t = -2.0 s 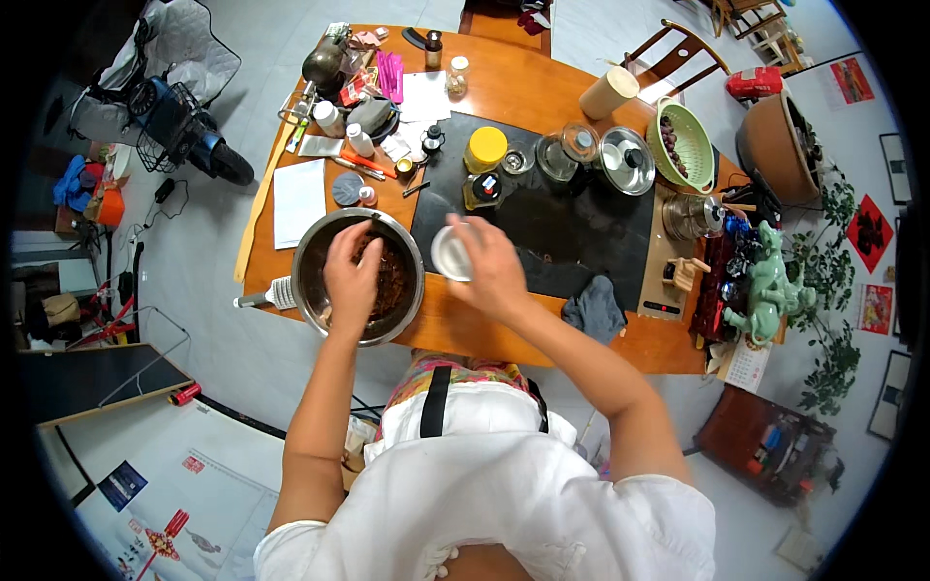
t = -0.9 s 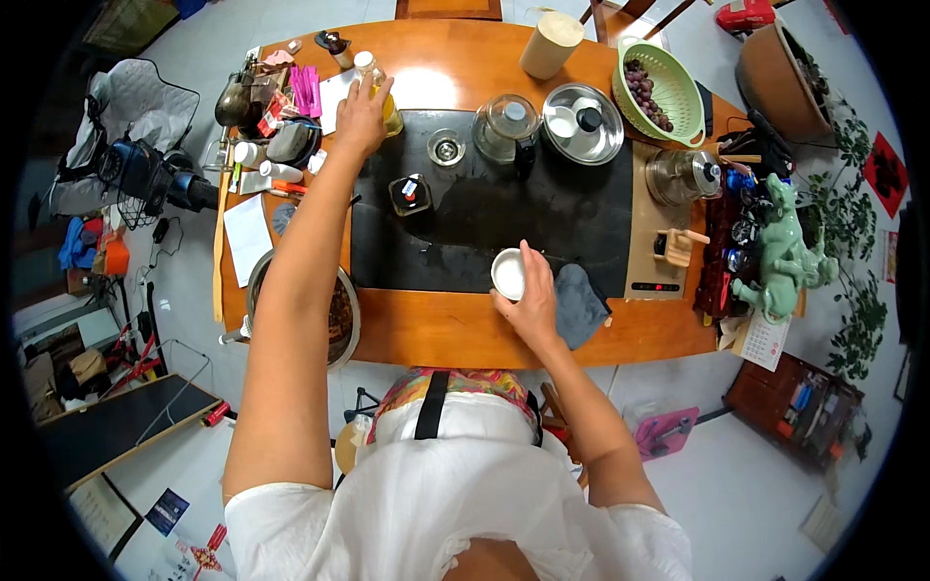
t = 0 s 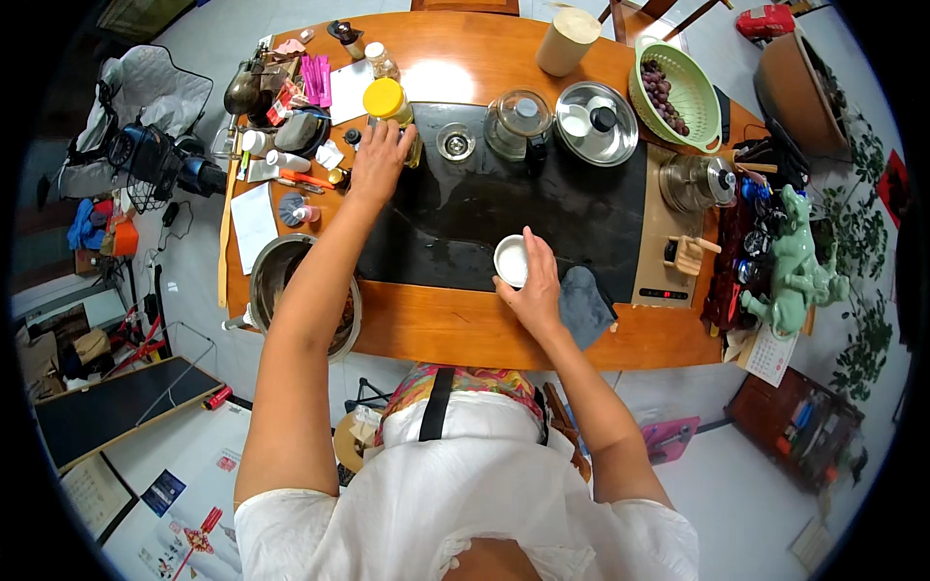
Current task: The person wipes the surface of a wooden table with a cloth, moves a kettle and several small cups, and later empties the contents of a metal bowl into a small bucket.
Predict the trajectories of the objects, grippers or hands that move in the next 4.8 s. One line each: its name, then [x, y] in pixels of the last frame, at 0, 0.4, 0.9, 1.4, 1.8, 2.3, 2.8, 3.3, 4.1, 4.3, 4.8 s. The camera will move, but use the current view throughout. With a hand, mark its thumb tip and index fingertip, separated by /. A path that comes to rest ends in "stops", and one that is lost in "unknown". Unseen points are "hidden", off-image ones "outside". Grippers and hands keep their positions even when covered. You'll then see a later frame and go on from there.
small white cup: [513, 260] [522, 259] [533, 256] [496, 206] [455, 172] [460, 156] [463, 155] [463, 155] [467, 153] [463, 155] [517, 146]
small glass cup with strainer: [456, 142] [456, 142] [452, 131] [446, 123] stops
steel pot with glass lid: [596, 123] [596, 123] [596, 123] [596, 123] [596, 123] [596, 123] [597, 123] [607, 137] [623, 145] stops
glass kettle: [519, 125] [519, 125] [519, 125] [519, 125] [519, 125] [519, 125] [519, 125] [520, 122] [551, 107] stops
gray and yellow cloth: [586, 304] [586, 304] [586, 304] [586, 304] [586, 304] [586, 304] [586, 304] [586, 304] [570, 305] [570, 302] [553, 262]
left hand: [392, 145]/[410, 121] [426, 155]/[442, 118] [441, 135]/[457, 99] [446, 138]/[441, 102] [441, 191]/[425, 178] [447, 176]/[439, 169] [508, 186]/[494, 180] [525, 162]/[485, 127] [485, 179]/[474, 142] [471, 176]/[457, 132] [513, 155]/[490, 117]
right hand: [500, 275]/[527, 224] [510, 273]/[541, 223] [519, 269]/[550, 223] [489, 223]/[505, 173] [448, 184]/[459, 137] [468, 181]/[464, 146] [608, 147]/[603, 156] [614, 168]/[613, 174] [548, 326]/[562, 288] [545, 320]/[559, 285] [531, 257]/[552, 237]

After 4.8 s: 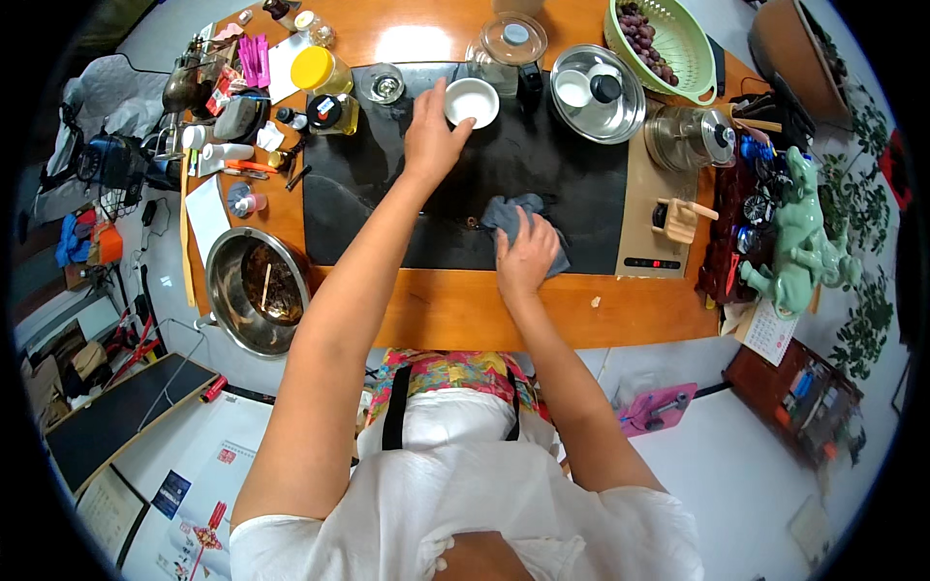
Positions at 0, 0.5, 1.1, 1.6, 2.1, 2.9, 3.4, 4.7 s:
gray and yellow cloth: [523, 232] [423, 219] [297, 256] [348, 338] [351, 334] [444, 370] [622, 348] [300, 249]
left hand: [469, 113]/[439, 74] [371, 198]/[359, 172] [269, 283]/[259, 256] [249, 295]/[242, 274] [260, 300]/[256, 278] [395, 290]/[397, 284] [386, 287]/[385, 287] [234, 306]/[229, 291]
right hand: [498, 226]/[521, 204] [446, 202]/[474, 186] [364, 225]/[356, 192] [460, 282]/[451, 254] [402, 263]/[413, 237] [456, 277]/[490, 255] [614, 309]/[640, 305] [351, 193]/[355, 168]

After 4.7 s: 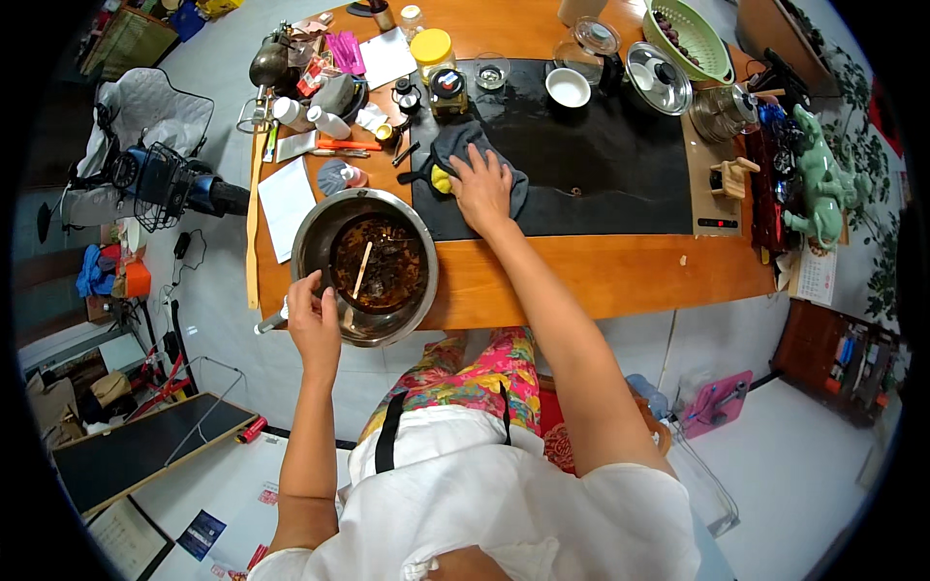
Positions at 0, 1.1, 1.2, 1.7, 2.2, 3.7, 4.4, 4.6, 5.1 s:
gray and yellow cloth: [471, 167] [482, 228] [474, 212] [512, 221] [468, 241] [469, 288] [614, 249] [594, 253] [591, 265]
large metal bowl: [363, 267] [370, 264] [371, 263] [372, 270] [322, 309] [351, 340] [384, 344] [381, 333] [386, 314]
wooden chair with red cushion: [567, 424] [567, 424] [567, 424] [567, 424] [567, 424] [567, 424] [567, 424] [567, 424] [570, 482]
left hand: [327, 287]/[320, 270] [317, 299]/[308, 285] [316, 294]/[308, 281] [334, 313]/[329, 302] [289, 359]/[286, 345] [322, 392]/[316, 372] [345, 386]/[340, 366] [337, 373]/[333, 354] [331, 340]/[332, 327]
right hand: [451, 176]/[452, 153] [469, 248]/[467, 217] [459, 232]/[457, 200] [493, 230]/[500, 199] [466, 262]/[453, 235] [455, 307]/[452, 279] [585, 245]/[608, 223] [554, 257]/[583, 232] [512, 423]/[550, 421]

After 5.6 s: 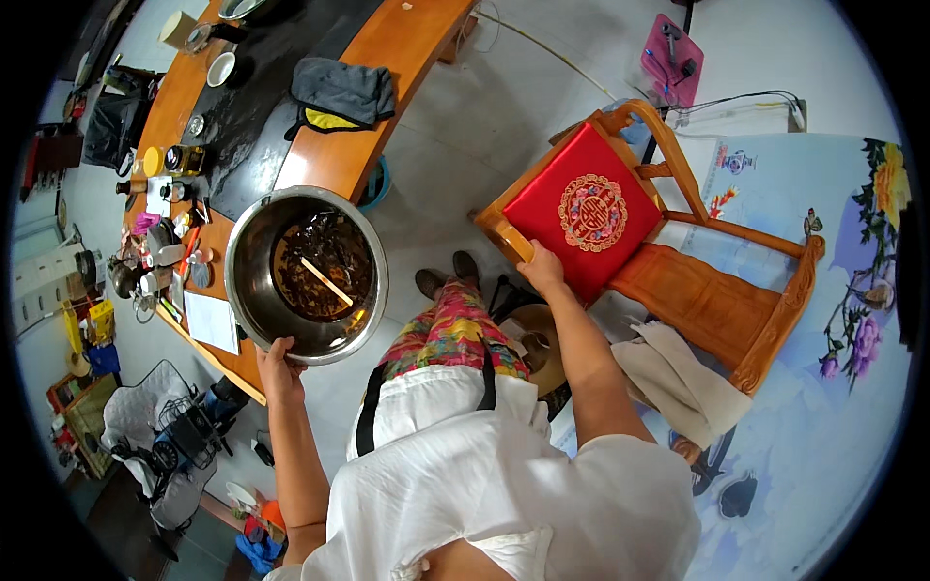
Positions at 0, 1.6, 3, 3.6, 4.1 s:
gray and yellow cloth: [341, 94] [343, 90] [278, 200] [404, 58] [318, 129]
large metal bowl: [307, 275] [341, 302] [314, 364] [301, 347] [285, 327]
left hand: [289, 331]/[278, 321] [329, 358]/[320, 349] [329, 415]/[320, 406] [309, 401]/[300, 390] [292, 387]/[284, 376]
right hand: [519, 262]/[531, 239] [376, 136]/[365, 104] [297, 229]/[276, 204] [400, 85]/[402, 64] [318, 100]/[318, 81]

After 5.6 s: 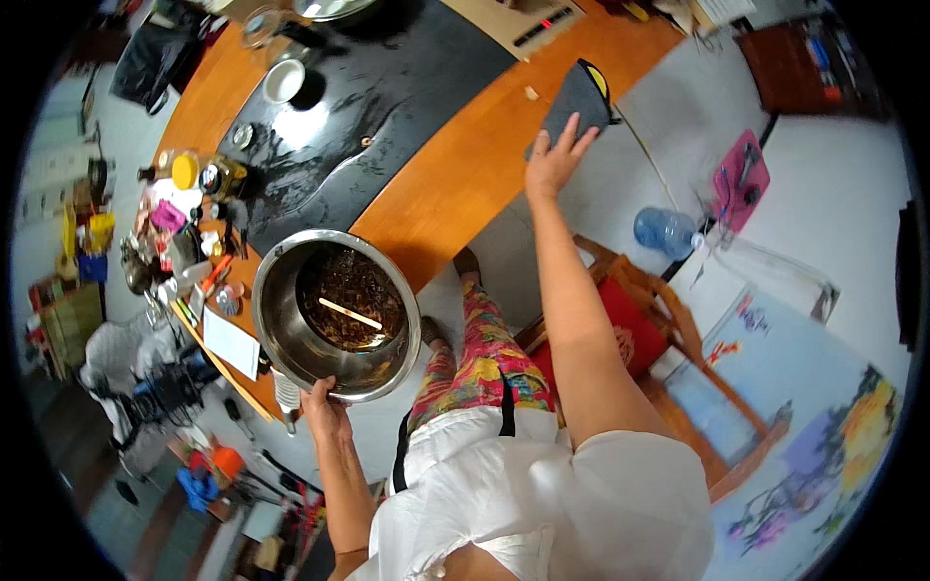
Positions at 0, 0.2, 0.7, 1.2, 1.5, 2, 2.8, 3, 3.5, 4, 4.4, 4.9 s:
gray and yellow cloth: [575, 109] [522, 170] [412, 271] [426, 206] stops
large metal bowl: [336, 315] [329, 316] [335, 358] [387, 382] [429, 372] [507, 316] [541, 319] [537, 316] [535, 312] [532, 314] [487, 313] [450, 314]
small bucket with blue strainer top: [419, 234] [419, 234] [419, 234] [419, 234] [419, 234] [419, 234] [394, 209] [389, 208] [407, 233] [433, 261] [440, 268] [440, 268]
left hand: [331, 374]/[318, 358] [322, 375]/[312, 358] [319, 410]/[313, 390] [354, 417]/[347, 405] [387, 393]/[384, 380] [423, 285]/[430, 282] [377, 233]/[380, 231] [383, 232]/[384, 230] [412, 264]/[409, 262] [426, 291]/[425, 291] [418, 298]/[426, 291] [405, 327]/[396, 311]
right hand: [543, 128]/[576, 112] [486, 188]/[526, 177] [400, 320]/[417, 291] [449, 280]/[465, 240] [482, 369]/[487, 350] [538, 347]/[542, 337] [554, 359]/[563, 352] [552, 355]/[559, 348] [551, 351]/[559, 343] [548, 347]/[554, 341] [516, 335]/[519, 326] [476, 316]/[484, 306]

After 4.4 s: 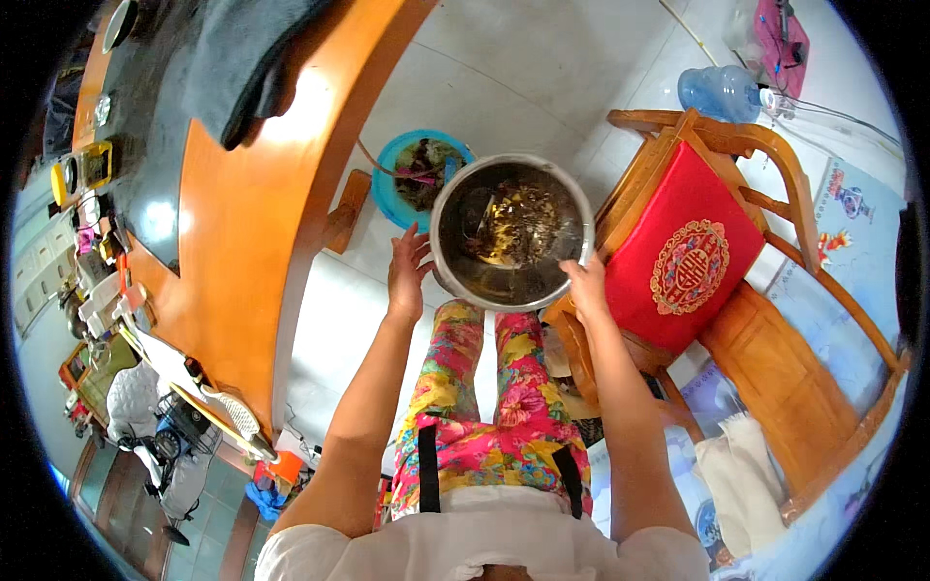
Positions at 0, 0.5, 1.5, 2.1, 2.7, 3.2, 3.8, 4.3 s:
large metal bowl: [511, 232] [458, 246] [434, 240] [455, 238] [456, 230] [441, 235] [430, 222] [414, 244]
left hand: [397, 231]/[413, 221] [394, 280]/[379, 259] [387, 265]/[379, 256] [406, 258]/[399, 248] [404, 252]/[396, 245] [387, 235]/[381, 225] [366, 195]/[369, 199] [362, 220]/[362, 210]
right hand: [561, 258]/[563, 244] [498, 242]/[507, 225] [488, 225]/[494, 200] [512, 233]/[522, 205] [506, 225]/[514, 197] [494, 212]/[495, 203] [484, 204]/[482, 211] [481, 216]/[482, 219]

